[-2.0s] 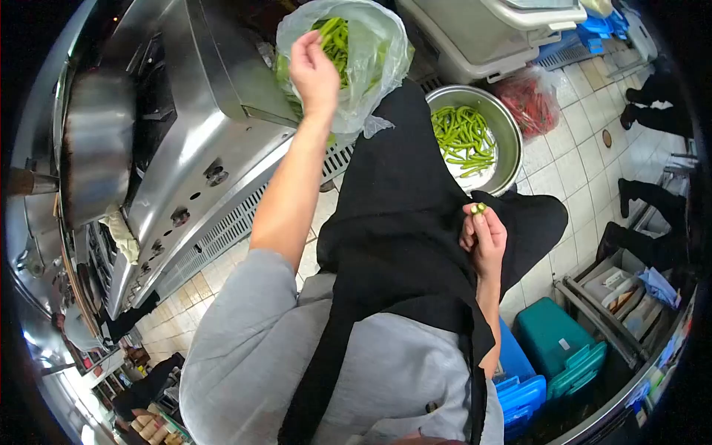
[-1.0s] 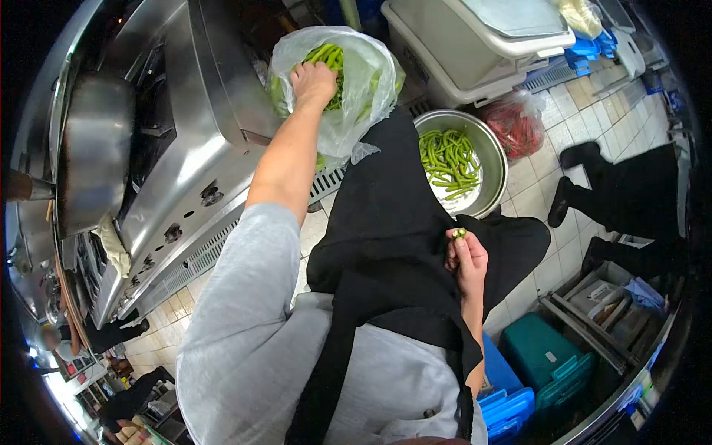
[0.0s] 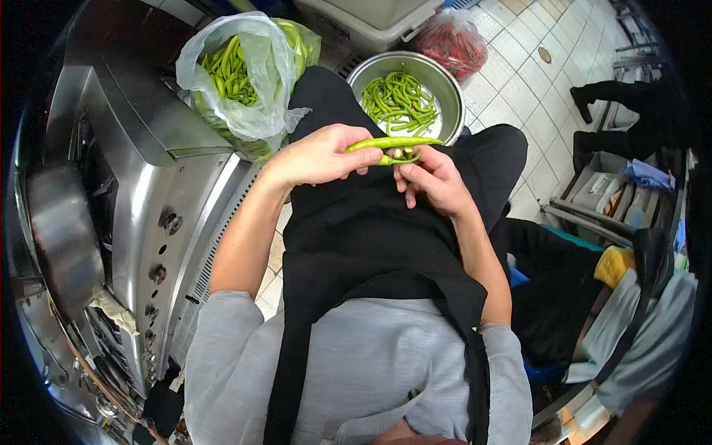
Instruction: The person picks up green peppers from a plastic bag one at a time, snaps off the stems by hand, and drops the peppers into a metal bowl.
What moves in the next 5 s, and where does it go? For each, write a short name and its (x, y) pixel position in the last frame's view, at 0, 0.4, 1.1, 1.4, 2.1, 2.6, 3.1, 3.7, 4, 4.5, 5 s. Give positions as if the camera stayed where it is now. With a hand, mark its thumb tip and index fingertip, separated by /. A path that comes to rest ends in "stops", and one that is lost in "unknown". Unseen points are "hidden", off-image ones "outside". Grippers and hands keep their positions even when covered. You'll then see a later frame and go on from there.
long green pepper: (392, 142) (406, 150) (438, 118) (401, 99) (438, 58) (426, 105) (423, 105) (413, 102) hidden hidden hidden
slender green pepper: (387, 160) (393, 169) (409, 160) (391, 124) hidden hidden hidden hidden hidden hidden hidden
bunch of pepper stems: (404, 154) (405, 161) (449, 156) (452, 153) (448, 149) (430, 149) (437, 154) (442, 159) (432, 153) (283, 111) hidden
left hand: (380, 157)/(370, 164) (390, 167)/(379, 159) (423, 136)/(427, 146) (411, 100)/(413, 106) (422, 75)/(424, 69) (417, 124)/(432, 124) (427, 129)/(431, 129) (404, 89)/(418, 114) (248, 88)/(242, 77) (284, 115)/(267, 89) (236, 142)/(231, 143)
right hand: (403, 166)/(391, 157) (401, 171)/(394, 173) (443, 160)/(431, 165) (445, 158)/(436, 159) (442, 151)/(431, 149) (427, 155)/(414, 153) (426, 156)/(419, 154) (430, 159)/(423, 159) (423, 155)/(414, 155) (275, 124)/(272, 119) (230, 79)/(227, 49)

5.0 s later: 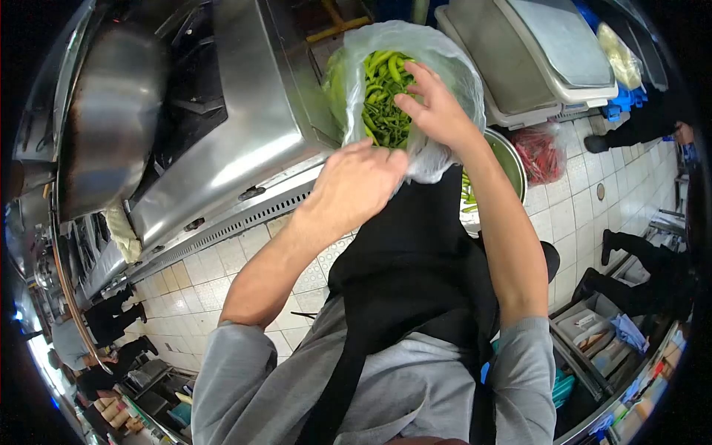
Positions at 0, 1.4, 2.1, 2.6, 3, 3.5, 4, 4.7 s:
clear plastic bag of green peppers: (406, 98) (432, 123) (427, 107) (413, 73) (400, 82) stops
left hand: (391, 171)/(386, 169) (386, 30)/(385, 24) (370, 50)/(342, 35) (440, 35)/(452, 20) (401, 60)/(392, 60) (417, 70)/(403, 64) (424, 61)/(408, 56) (419, 165)/(422, 147)
right hand: (400, 96)/(409, 62) (456, 184)/(454, 176) (464, 160)/(478, 124) (490, 212)/(500, 191) (489, 241)/(495, 226) (486, 241)/(490, 229) stops

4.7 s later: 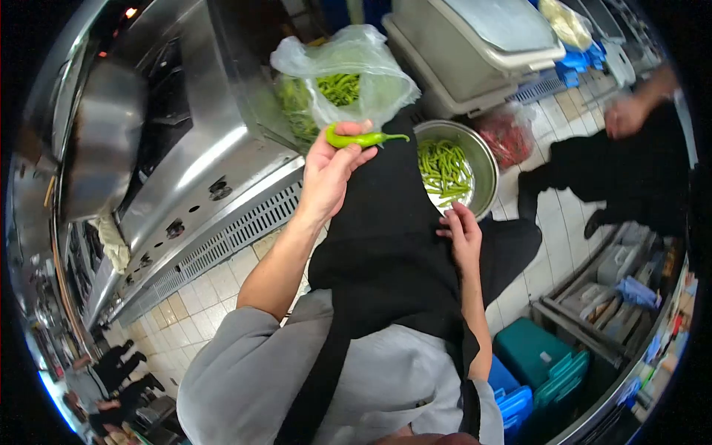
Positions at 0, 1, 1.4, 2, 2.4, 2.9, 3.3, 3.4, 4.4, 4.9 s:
plump curved green pepper: (356, 139) (444, 207) (447, 206) hidden hidden hidden hidden hidden hidden hidden
left hand: (349, 139)/(351, 124) (450, 206)/(452, 193) (456, 198)/(455, 205) (436, 140)/(474, 154) (423, 142)/(464, 149) (423, 161)/(457, 139) (429, 177)/(463, 141) (432, 192)/(464, 140) (376, 142)/(453, 133) (424, 176)/(455, 140)
right hand: (452, 215)/(453, 204) (446, 229)/(444, 223) (451, 229)/(445, 226) (450, 224)/(444, 223) stops

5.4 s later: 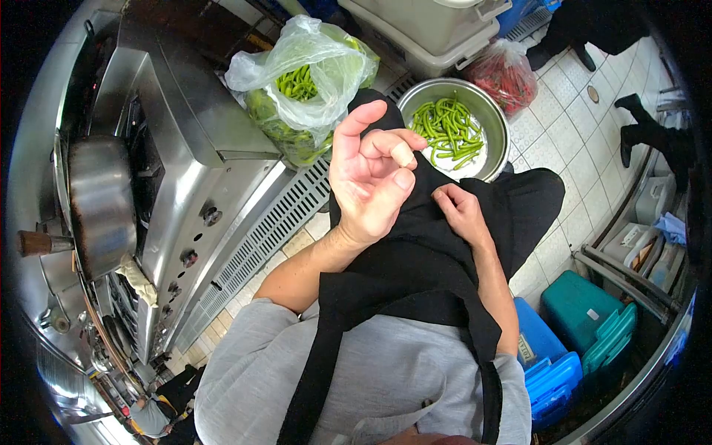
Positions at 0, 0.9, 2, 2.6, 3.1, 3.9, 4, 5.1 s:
left hand: (408, 174)/(371, 103) (405, 154)/(372, 93) (304, 101)/(303, 99) (332, 78)/(331, 76) (347, 73)/(343, 70) (321, 60)/(323, 62) (311, 63)/(305, 58) (395, 185)/(399, 192)

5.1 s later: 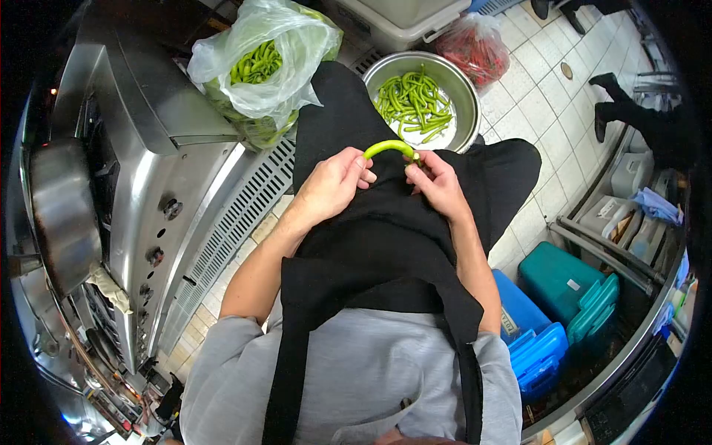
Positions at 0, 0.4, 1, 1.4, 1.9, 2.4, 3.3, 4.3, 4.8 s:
arched green pepper: (388, 146) (394, 138) (373, 183) (367, 175) hidden hidden hidden hidden hidden
green pepper with brownish tip: hidden hidden hidden hidden hidden hidden (259, 76) (410, 139) (416, 137)
bunch of pepper stems: hidden hidden (407, 168) (410, 177) (439, 165) (431, 159) stops
left hand: (361, 159)/(367, 165) (396, 156)/(391, 110) (392, 174)/(387, 167) (397, 185)/(395, 183) (350, 64)/(349, 63) (271, 40)/(261, 33) (220, 120)/(224, 99) (417, 134)/(416, 119) (419, 141)/(419, 134)
right hand: (408, 170)/(405, 159) (412, 173)/(412, 173) (401, 177)/(400, 170) (407, 187)/(406, 186) (437, 168)/(427, 171) (430, 163)/(420, 164) (427, 163)/(417, 163) (423, 167)/(417, 164) (421, 170)/(415, 167)

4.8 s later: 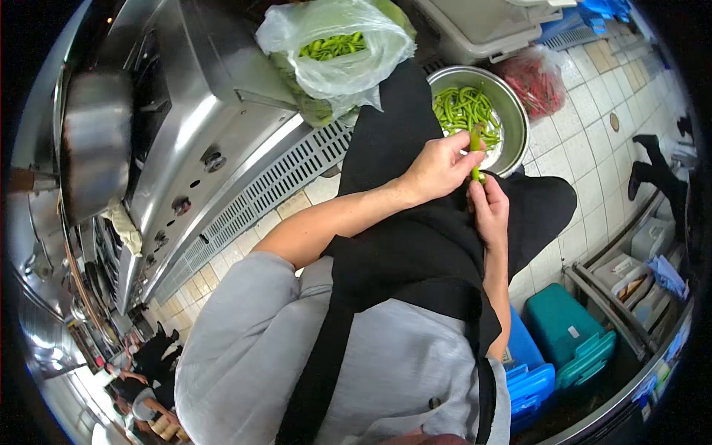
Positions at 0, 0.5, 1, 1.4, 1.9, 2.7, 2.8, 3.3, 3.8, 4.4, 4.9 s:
clear plastic bag of green peppers: (334, 53) (334, 53) (334, 48) (325, 52) (348, 27) (358, 41) (362, 54) (343, 26) (330, 38) (339, 45) (341, 51)
green pepper with brownish tip: (475, 152) (477, 104) hidden hidden hidden hidden hidden hidden hidden hidden hidden
bunch of pepper stems: (481, 178) (478, 187) (388, 90) hidden hidden hidden hidden hidden hidden hidden hidden
left hand: (478, 157)/(479, 151) (485, 112)/(477, 102) (355, 93)/(354, 82) (333, 95)/(339, 86) (341, 74)/(339, 78) outside (283, 11)/(297, 4) outside (266, 14)/(256, 8) (333, 97)/(335, 97) (323, 44)/(317, 42)
right hand: (472, 185)/(466, 181) (469, 193)/(464, 188) (383, 101)/(377, 99) (327, 52)/(329, 38) outside (414, 71)/(412, 60) (427, 60)/(426, 59) outside (378, 57)/(381, 58) (389, 26)/(392, 12) (452, 114)/(447, 102)

